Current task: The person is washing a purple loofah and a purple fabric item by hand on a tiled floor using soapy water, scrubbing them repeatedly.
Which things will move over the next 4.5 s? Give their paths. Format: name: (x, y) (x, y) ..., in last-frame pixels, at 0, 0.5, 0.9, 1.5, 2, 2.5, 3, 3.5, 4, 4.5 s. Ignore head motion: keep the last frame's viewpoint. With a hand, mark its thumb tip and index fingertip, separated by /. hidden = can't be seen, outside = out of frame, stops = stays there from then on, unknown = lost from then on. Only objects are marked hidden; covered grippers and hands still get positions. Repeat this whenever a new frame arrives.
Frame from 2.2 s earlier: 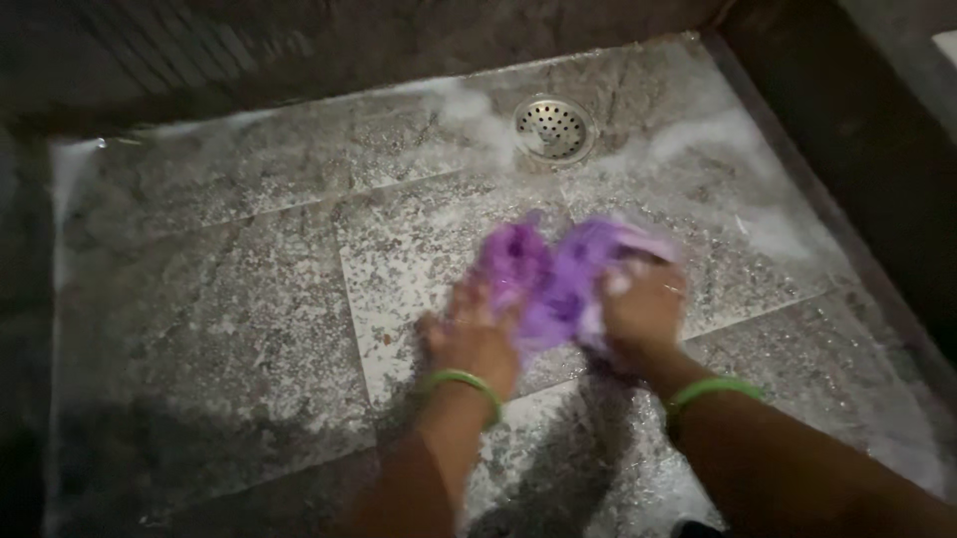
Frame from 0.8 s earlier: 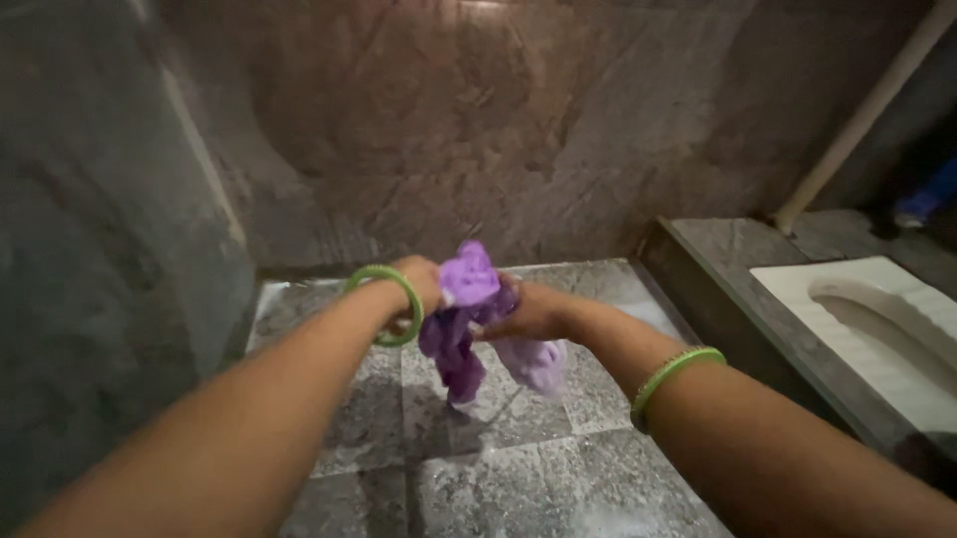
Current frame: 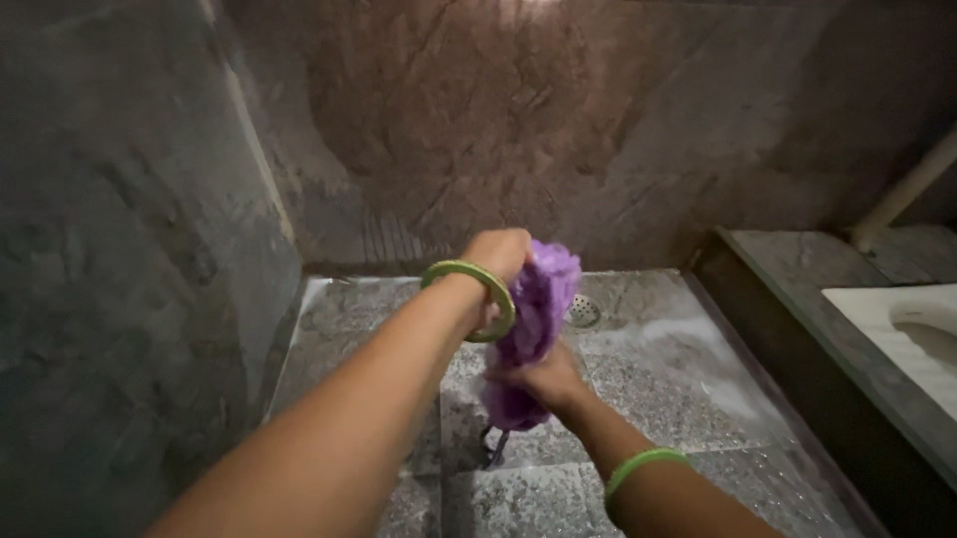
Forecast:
purple loofah and fabric bundle: (531, 329) (522, 393) (515, 434) (519, 451) (514, 461) (485, 452) (488, 465) (495, 471) (490, 458) (472, 471)
left hand: (523, 250)/(527, 260) (479, 422)/(461, 341) (533, 424)/(503, 377) (535, 478)/(529, 412) (550, 506)/(555, 447) (519, 477)/(508, 427) (513, 520)/(526, 458) (533, 502)/(529, 453) (528, 471)/(510, 425) (503, 500)/(503, 446)
right hand: (490, 377)/(506, 336) (526, 395)/(532, 354) (531, 417)/(527, 390) (533, 476)/(550, 429) (548, 501)/(572, 463) (538, 476)/(549, 459) (508, 525)/(540, 463) outside/(558, 473) outside/(559, 475) outside/(559, 472)

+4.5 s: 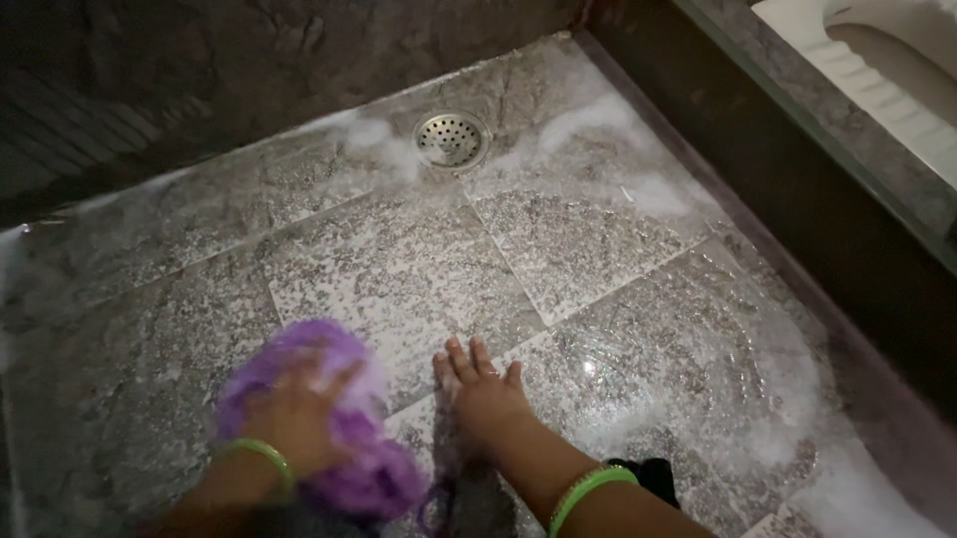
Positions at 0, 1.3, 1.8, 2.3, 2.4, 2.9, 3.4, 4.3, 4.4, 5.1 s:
purple loofah and fabric bundle: (318, 418) (301, 398) (318, 367) (356, 378) (366, 345) (256, 365) (446, 372) (278, 387) (293, 408) (370, 475)
left hand: (373, 436)/(356, 357) (367, 439)/(347, 341) (369, 399)/(355, 325) (415, 392)/(388, 344) (421, 372)/(407, 319) (340, 368)/(281, 326) (495, 407)/(453, 357) (328, 398)/(294, 365) (345, 422)/(304, 389) (414, 486)/(356, 431)
right hand: (459, 449)/(442, 350) (431, 477)/(430, 348) (396, 474)/(411, 348) (407, 454)/(426, 377) (414, 429)/(437, 360) (366, 408)/(339, 349) (489, 378)/(520, 321) (366, 410)/(335, 339) (379, 427)/(346, 358) (421, 512)/(411, 410)

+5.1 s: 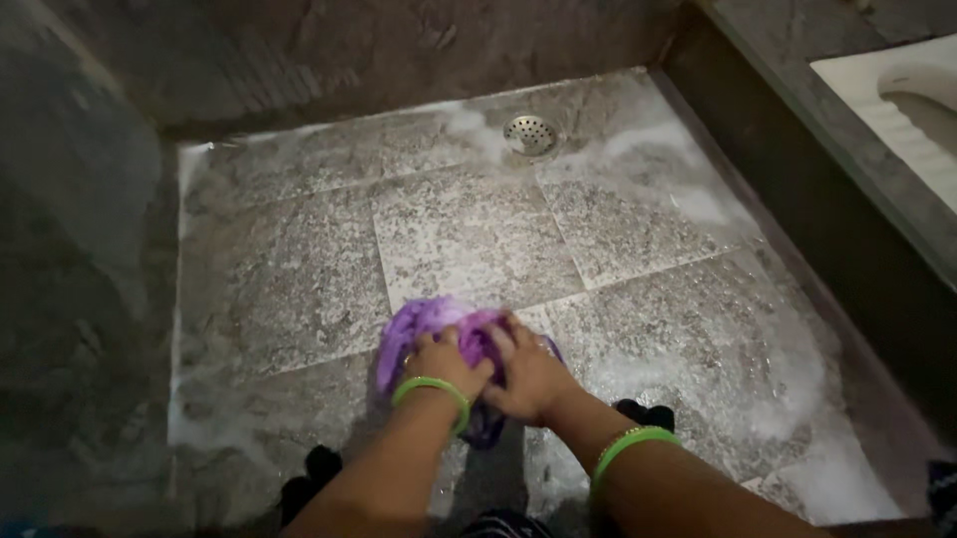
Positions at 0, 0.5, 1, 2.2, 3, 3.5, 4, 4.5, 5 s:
purple loofah and fabric bundle: (453, 356) (454, 366) (444, 295) (448, 272) (456, 326) (445, 298) (442, 262) (449, 317) (453, 325)
left hand: (486, 368)/(448, 323) (477, 426)/(458, 349) (464, 347)/(448, 287) (463, 323)/(443, 263) (475, 384)/(451, 323) (470, 349)/(446, 289) (458, 310)/(438, 253) (470, 368)/(446, 300) (472, 382)/(450, 318)
right hand: (485, 393)/(491, 320) (458, 441)/(467, 346) (443, 353)/(459, 277) (454, 328)/(469, 269) (459, 390)/(469, 310) (460, 362)/(465, 277) (452, 317)/(456, 239) (456, 373)/(468, 300) (459, 392)/(471, 303)

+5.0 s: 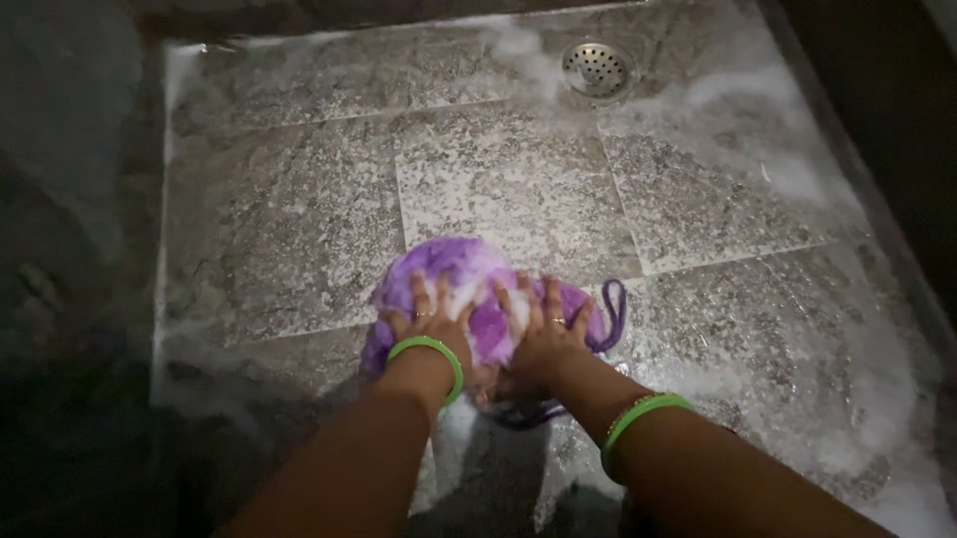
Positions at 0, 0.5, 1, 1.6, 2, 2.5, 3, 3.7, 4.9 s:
purple loofah and fabric bundle: (476, 309) (467, 225) (471, 274) (479, 329) (470, 250) (473, 255) (484, 330) (475, 224) (473, 326)
left hand: (492, 380)/(472, 297) (483, 287)/(467, 211) (482, 338)/(467, 251) (489, 408)/(479, 311) (485, 315)/(470, 243) (490, 320)/(471, 247) (497, 406)/(486, 313) (484, 294)/(469, 219) (487, 406)/(476, 310)
right hand: (476, 392)/(498, 285) (471, 299)/(492, 198) (473, 349)/(494, 253) (479, 414)/(500, 302) (474, 332)/(494, 229) (475, 330)/(497, 238) (484, 410)/(510, 303) (476, 304)/(500, 202) (473, 425)/(504, 337)

